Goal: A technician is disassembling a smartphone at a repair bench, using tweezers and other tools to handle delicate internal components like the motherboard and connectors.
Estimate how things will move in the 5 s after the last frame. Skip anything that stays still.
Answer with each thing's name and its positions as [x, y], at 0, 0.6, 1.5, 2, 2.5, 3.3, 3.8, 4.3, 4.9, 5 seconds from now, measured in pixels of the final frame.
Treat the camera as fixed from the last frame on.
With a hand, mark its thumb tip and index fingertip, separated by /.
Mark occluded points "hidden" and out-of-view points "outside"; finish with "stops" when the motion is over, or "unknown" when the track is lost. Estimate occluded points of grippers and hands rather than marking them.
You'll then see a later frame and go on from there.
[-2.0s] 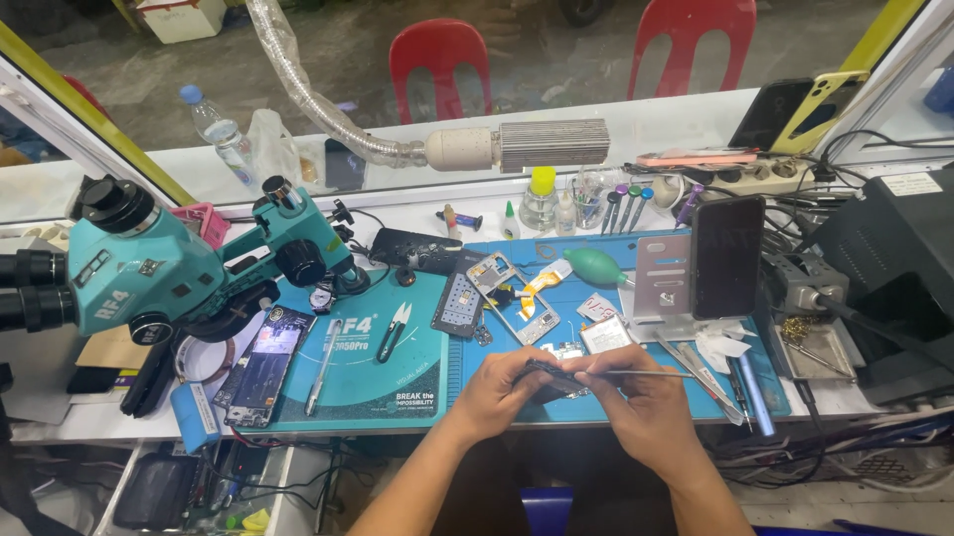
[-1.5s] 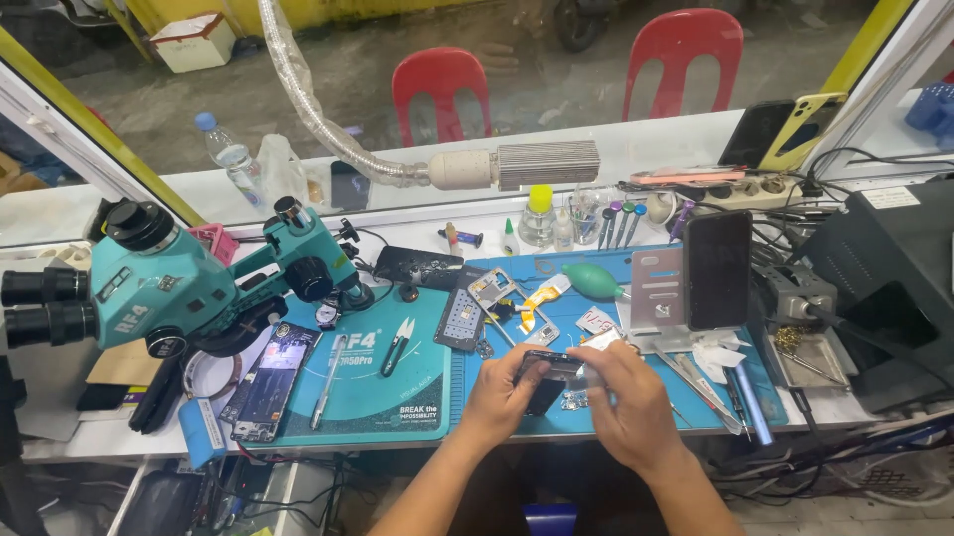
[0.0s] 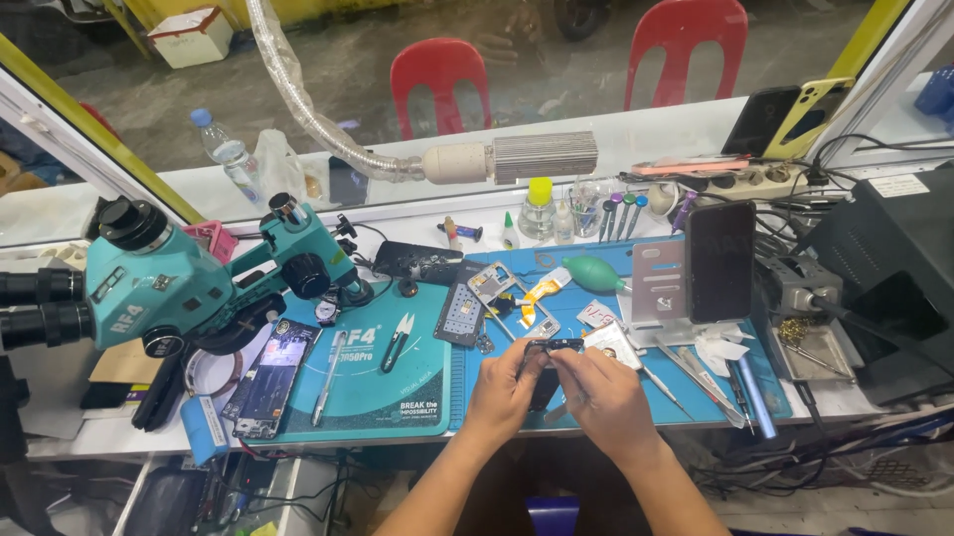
phone frame with black panel: [547, 369] [521, 350] [543, 286] stops
phone chassis with silver top plate: [268, 387] [268, 387] [268, 387] [268, 387] [268, 387] [263, 378] [254, 391] [476, 370] [516, 392] [515, 392]
left hand: [544, 357]/[551, 357] [530, 331]/[496, 305] [541, 254]/[497, 253] unknown
right hand: [556, 367]/[556, 356] [600, 369]/[604, 362] [600, 369]/[604, 360] [604, 368]/[608, 361] [611, 364]/[615, 356] [609, 352]/[612, 349] [608, 351]/[611, 350] [601, 361]/[605, 355] [546, 346]/[546, 342] [534, 344]/[533, 340]

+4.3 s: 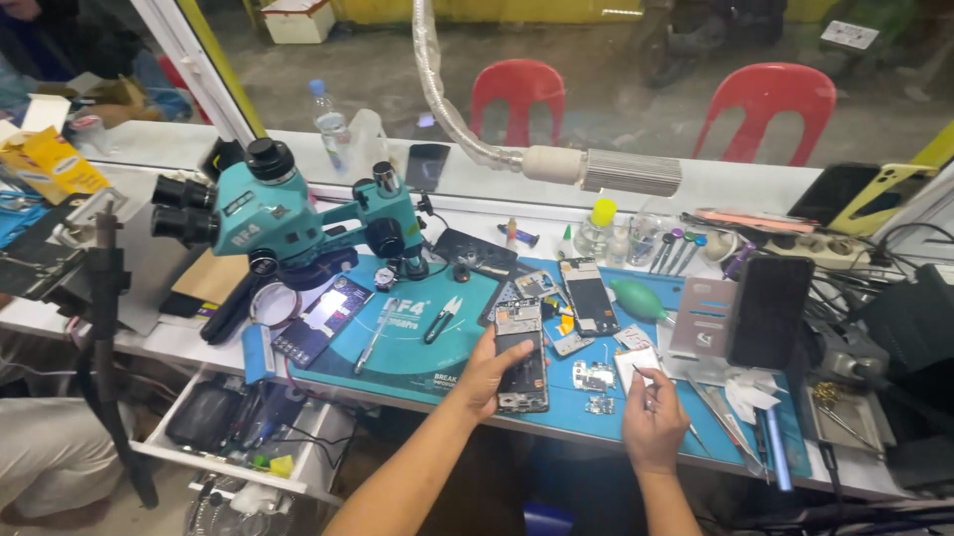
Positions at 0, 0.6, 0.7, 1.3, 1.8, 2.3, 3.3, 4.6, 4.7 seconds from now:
phone chassis with silver top plate: [520, 356] [552, 386] [551, 386] [550, 389] [553, 392] [551, 388] [552, 390] [550, 372] [550, 374]
green rubber air blower: [637, 298] [637, 298] [637, 298] [637, 298] [637, 298] [637, 298] [637, 298] [621, 276] [610, 261]
left hand: [530, 342]/[523, 320] [557, 368]/[561, 343] [558, 368]/[562, 344] [559, 372]/[561, 346] [562, 376]/[567, 349] [558, 370]/[564, 348] [559, 375]/[567, 348] [548, 358]/[545, 328] [552, 357]/[556, 347]
right hand: [637, 378]/[642, 373] [592, 348]/[592, 345] [580, 345]/[580, 341] [566, 342]/[563, 337] [579, 345]/[566, 339] [569, 340]/[563, 330] [568, 345]/[572, 332] [626, 294]/[629, 260] [615, 278]/[628, 243]

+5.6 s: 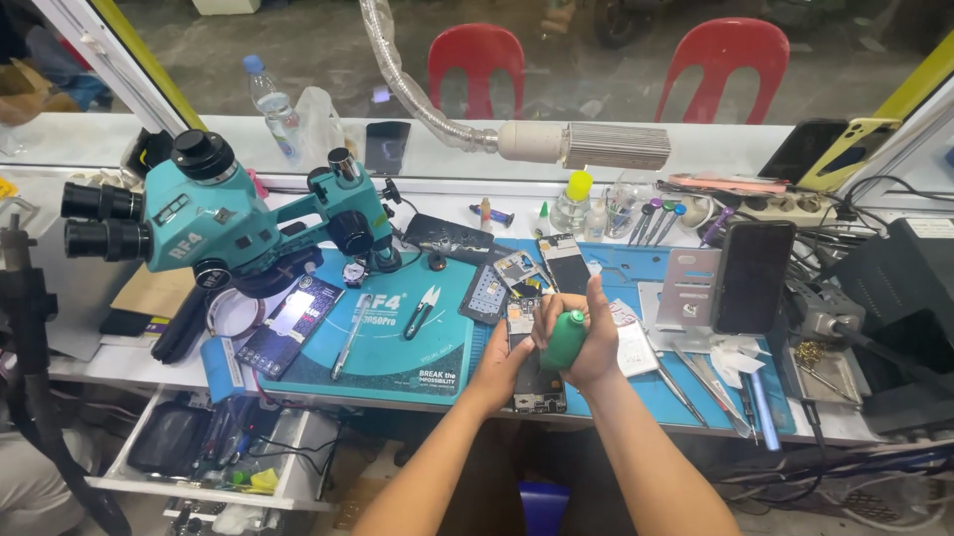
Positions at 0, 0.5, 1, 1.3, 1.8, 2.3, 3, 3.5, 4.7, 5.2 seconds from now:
phone chassis with silver top plate: [532, 356] [530, 351] [508, 341] [508, 342] [512, 344] [510, 345] [511, 347] [506, 344] stops
green rubber air blower: [565, 339] [594, 235] [613, 266] [621, 283] stops
white phone battery: [634, 348] [634, 348] [634, 348] [634, 348] [634, 348] [634, 348] [634, 348] [634, 348] [642, 346] [675, 358]
phone motherboard: [582, 358] [582, 358] [582, 358] [582, 358] [582, 358] [582, 356] [581, 358] [563, 362] [554, 368] [554, 368]
left hand: [530, 335]/[532, 325] [527, 333]/[529, 326] [490, 319]/[493, 299] [498, 325]/[502, 304] [502, 329]/[514, 311] [494, 326]/[509, 315] [487, 326]/[510, 317] [471, 322]/[521, 324] [460, 319]/[518, 319] [461, 318]/[518, 318]
right hand: [607, 273]/[550, 328] [595, 266]/[605, 221] [597, 281]/[608, 285] [617, 350]/[620, 345] [621, 367]/[621, 361] [606, 367]/[596, 340] [594, 377]/[585, 335] [572, 383]/[569, 344] [654, 370]/[658, 369] [706, 372]/[674, 361]

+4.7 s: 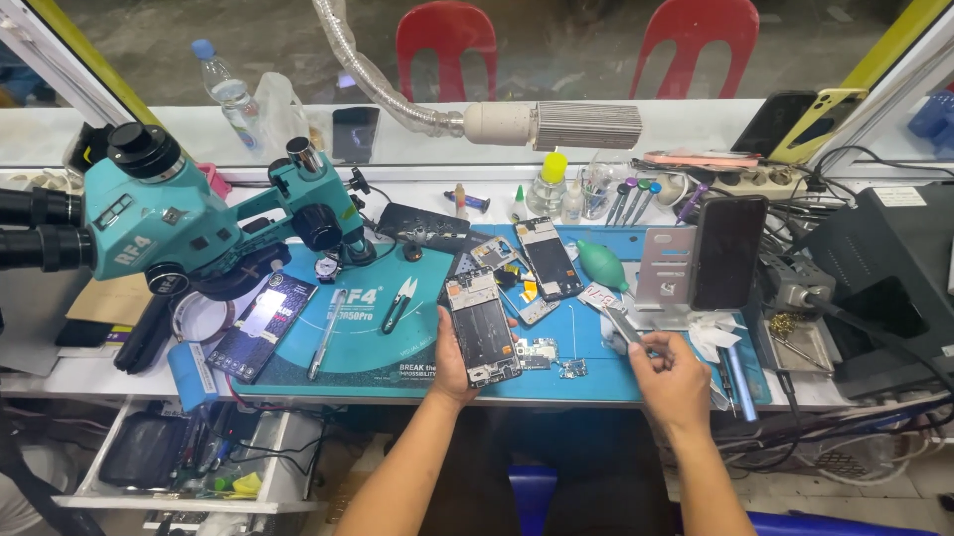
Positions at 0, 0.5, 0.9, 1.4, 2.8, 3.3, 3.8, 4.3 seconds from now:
phone chassis with silver top plate: [483, 328] [483, 329] [485, 328] [491, 330] [515, 342] stops
white phone battery: [622, 328] [654, 337] [627, 367] [627, 378] stops
left hand: [439, 308]/[498, 306] [439, 307]/[498, 304] [445, 308]/[499, 305] [459, 308]/[508, 309] [486, 313]/[534, 309] [496, 316]/[517, 305] stops
right hand: [634, 349]/[639, 348] [685, 348]/[654, 339] [658, 369]/[635, 373] [652, 385]/[650, 384] [542, 315]/[544, 309] [529, 317]/[535, 316] [532, 322]/[528, 313] [535, 326]/[533, 316]

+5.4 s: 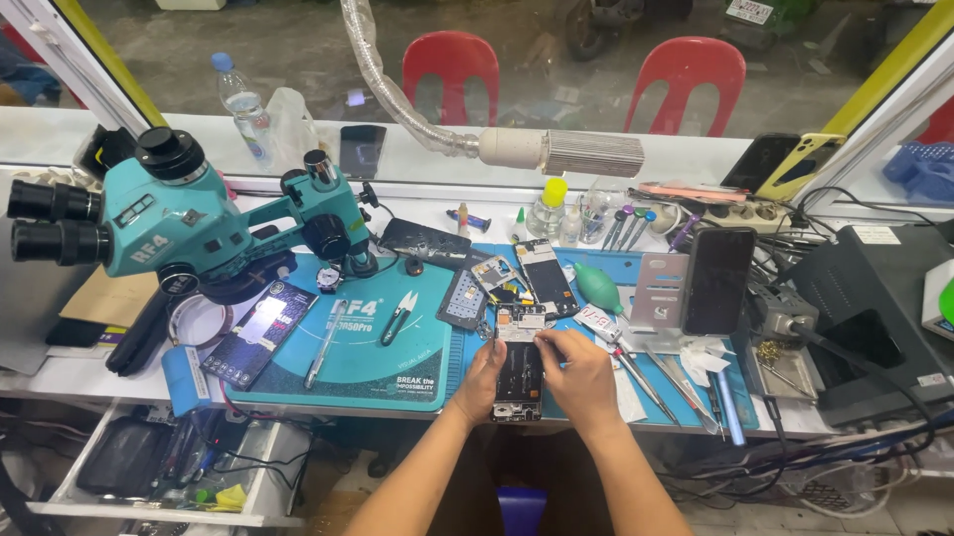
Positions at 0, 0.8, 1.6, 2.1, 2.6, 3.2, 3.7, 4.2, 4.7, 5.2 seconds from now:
phone chassis with silver top plate: [519, 365] [518, 359] [510, 354] [491, 344] [500, 348] [512, 353] [515, 354] [512, 354] [511, 353] [502, 346]
white phone battery: [628, 398] [613, 396] [634, 382] [637, 388] [636, 388] [638, 368] [520, 363] [533, 356] [513, 360] [507, 355]
left hand: [493, 333]/[523, 331] [490, 333]/[534, 339] [470, 327]/[532, 334] [445, 323]/[508, 320] [458, 326]/[519, 325] [471, 329]/[531, 331] [474, 335]/[538, 337] [470, 331]/[523, 320] [469, 333]/[533, 335] [508, 338]/[509, 323]
right hand: [540, 339]/[538, 338] [599, 415]/[627, 410] [645, 399]/[645, 400] [649, 401]/[656, 390] [636, 409]/[642, 396] [641, 385]/[645, 377] [536, 375]/[536, 365] [547, 369]/[553, 358] [530, 371]/[535, 356] [518, 380]/[532, 350]

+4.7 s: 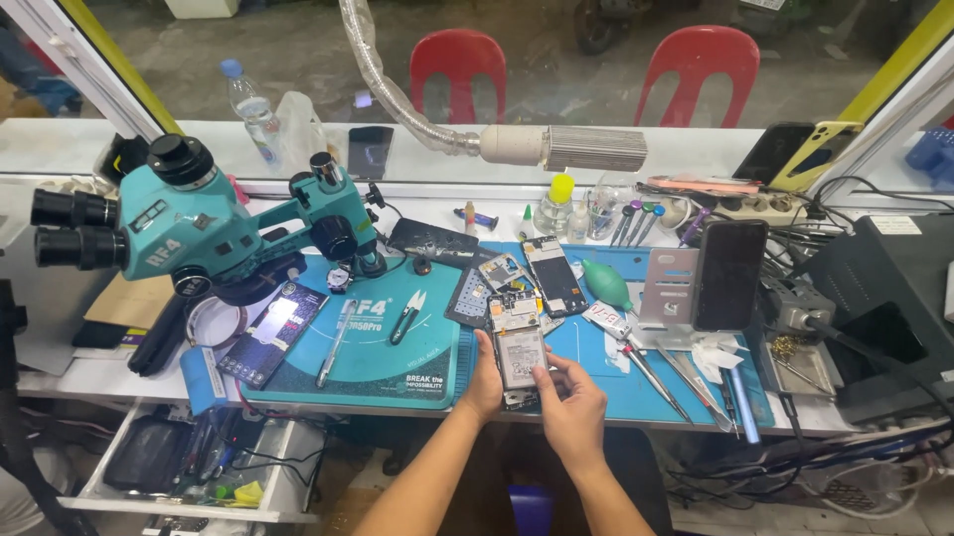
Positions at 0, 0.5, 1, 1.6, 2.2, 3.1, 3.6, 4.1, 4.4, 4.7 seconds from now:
phone chassis with silver top plate: [519, 351] [510, 345] [501, 343] [501, 345] [503, 346] [532, 373] [532, 372] stops
white phone battery: [520, 359] [513, 354] [505, 352] [505, 352] [507, 353] [533, 381] [533, 379] [531, 378] stops
phone motherboard: [551, 369] [551, 369] [551, 369] [551, 369] [555, 369] [547, 327] stops
left hand: [477, 332]/[541, 334] [516, 337]/[518, 321] [502, 333]/[504, 319] [492, 329]/[509, 322] [497, 328]/[508, 320] [546, 364]/[548, 353] [546, 363]/[548, 351] [542, 360]/[544, 350] [558, 354]/[516, 300] [545, 347]/[543, 339]
right hand: [538, 369]/[543, 354] [526, 379]/[540, 348] [581, 360]/[586, 339] [583, 390]/[579, 364] [552, 386]/[549, 344] [553, 337]/[562, 298] [548, 343]/[555, 302] [555, 336]/[556, 307] [563, 333]/[577, 304] [561, 331]/[582, 304]

